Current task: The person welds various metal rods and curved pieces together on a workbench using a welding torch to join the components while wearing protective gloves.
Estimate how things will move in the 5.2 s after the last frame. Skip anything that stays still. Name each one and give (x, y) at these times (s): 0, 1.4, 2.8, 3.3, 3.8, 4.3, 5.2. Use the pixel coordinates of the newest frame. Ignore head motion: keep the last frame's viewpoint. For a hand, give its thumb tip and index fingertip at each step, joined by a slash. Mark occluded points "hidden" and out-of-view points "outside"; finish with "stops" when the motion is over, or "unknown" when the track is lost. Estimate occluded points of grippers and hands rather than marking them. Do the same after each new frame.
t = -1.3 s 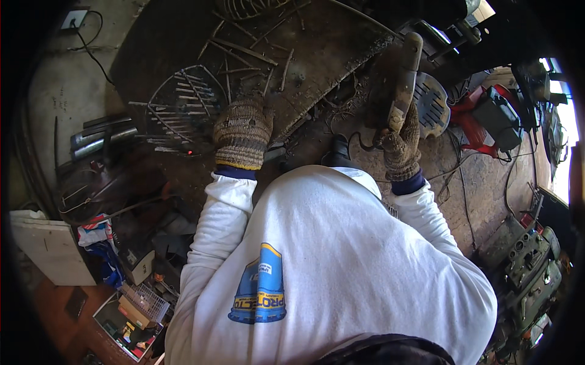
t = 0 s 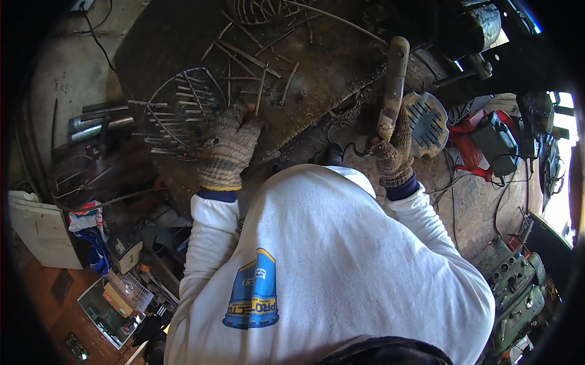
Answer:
welding electrode holder: (394, 87) (415, 94) (436, 109) (410, 96) (417, 105) (419, 109) (406, 100)
short straight metal rod: (261, 90) (282, 85) (281, 90) stops
short straight metal rod: hidden hidden (294, 33) (268, 75) (275, 65) (263, 64) (236, 63)
left hand: (256, 123)/(254, 113) (278, 106)/(268, 93) (262, 25)/(263, 14) (230, 80)/(233, 67) (258, 78)/(258, 72) (277, 36)/(274, 33) (197, 55)/(206, 43)
right hand: (371, 140)/(388, 95) (397, 144)/(406, 100) (409, 153)/(421, 113) (387, 146)/(399, 104) (394, 156)/(405, 113) (393, 161)/(408, 116) (384, 150)/(401, 105)

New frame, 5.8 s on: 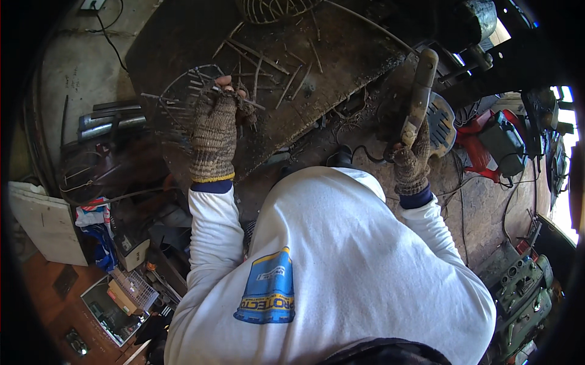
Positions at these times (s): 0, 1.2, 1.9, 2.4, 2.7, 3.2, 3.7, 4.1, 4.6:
welding electrode holder: (420, 96) (415, 95) (422, 90) (413, 77) (408, 79) (399, 77) (401, 84) (404, 85) (398, 82)
short straight metal rod: (240, 98) (245, 104) (234, 144) (227, 173) (224, 190) (205, 204) (187, 158) hidden hidden
curved metal rod with hooked end: (256, 80) (251, 74) (260, 83) (252, 87) (199, 134) (181, 167) (173, 141) (171, 133) (173, 135)
left hand: (227, 90)/(230, 79) (242, 107)/(242, 97) (262, 120)/(264, 111) (265, 141)/(258, 124) (232, 202)/(220, 193) (209, 207)/(198, 205) (184, 163)/(179, 159) (188, 145)/(181, 144) (193, 151)/(183, 146)
right hand: (399, 145)/(408, 104) (394, 146)/(407, 105) (404, 138)/(413, 105) (398, 136)/(407, 93) (395, 136)/(399, 96) (385, 136)/(395, 90) (389, 140)/(394, 101) (389, 139)/(394, 104) (384, 136)/(390, 100)

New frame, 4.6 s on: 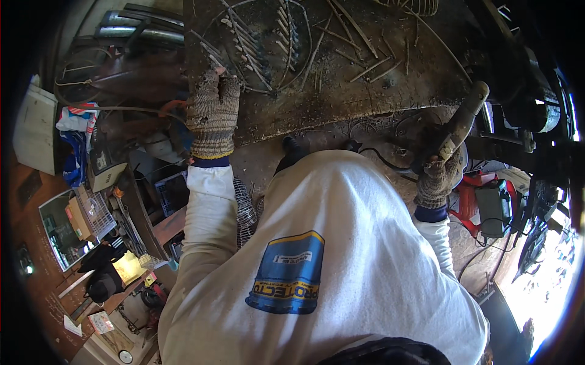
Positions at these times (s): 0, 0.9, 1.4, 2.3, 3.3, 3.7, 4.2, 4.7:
welding electrode holder: (463, 120) (461, 121) (460, 118) (464, 119) (475, 129) (478, 131) (465, 115) (459, 116)
short straight metal rod: hidden (238, 84) (230, 79) (213, 90) (385, 69) stops
left hand: (233, 82)/(224, 71) (232, 78)/(217, 68) (214, 87)/(213, 74) (182, 98)/(186, 84) (360, 68)/(354, 48) (356, 87)/(354, 66) (330, 122)/(329, 106) (323, 112)/(325, 105)
right hand: (436, 158)/(444, 129) (431, 161)/(449, 127) (430, 156)/(449, 126) (434, 157)/(450, 126) (443, 165)/(456, 133) (445, 172)/(460, 136) (435, 160)/(447, 121) (427, 161)/(449, 122)

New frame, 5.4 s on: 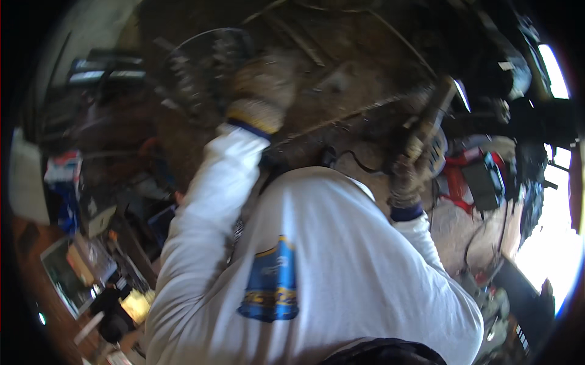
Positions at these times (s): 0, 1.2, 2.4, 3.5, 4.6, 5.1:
welding electrode holder: (431, 119) (425, 110) (422, 105) (363, 203) (369, 193) (364, 193)
short thin metal rod: hidden (270, 90) (252, 117) (170, 105) (195, 104) (195, 104)
left hand: (295, 70)/(289, 65) (248, 91)/(250, 75) (235, 125)/(235, 116) (161, 104)/(158, 92) (186, 97)/(186, 86) (181, 96)/(177, 74)
right hand: (403, 158)/(420, 132) (397, 155)/(415, 119) (395, 148)/(411, 115) (314, 230)/(355, 199) (330, 230)/(364, 193) (324, 232)/(358, 193)

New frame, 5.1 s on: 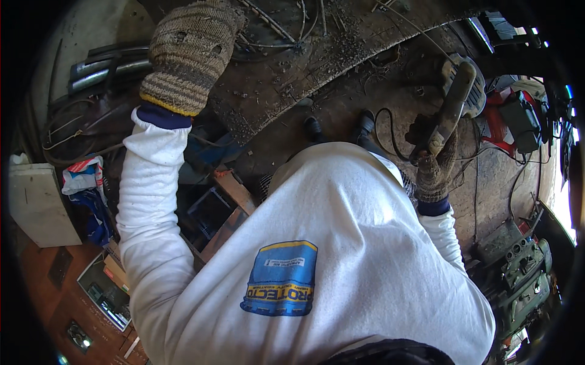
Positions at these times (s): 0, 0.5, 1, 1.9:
welding electrode holder: (452, 107) (446, 111) (440, 119) (438, 124)
left hand: (223, 32)/(215, 9) (227, 16)/outside (228, 15)/outside (215, 10)/outside
right hand: (427, 153)/(440, 112) (417, 159)/(433, 119) (401, 165)/(427, 125) (396, 171)/(427, 129)

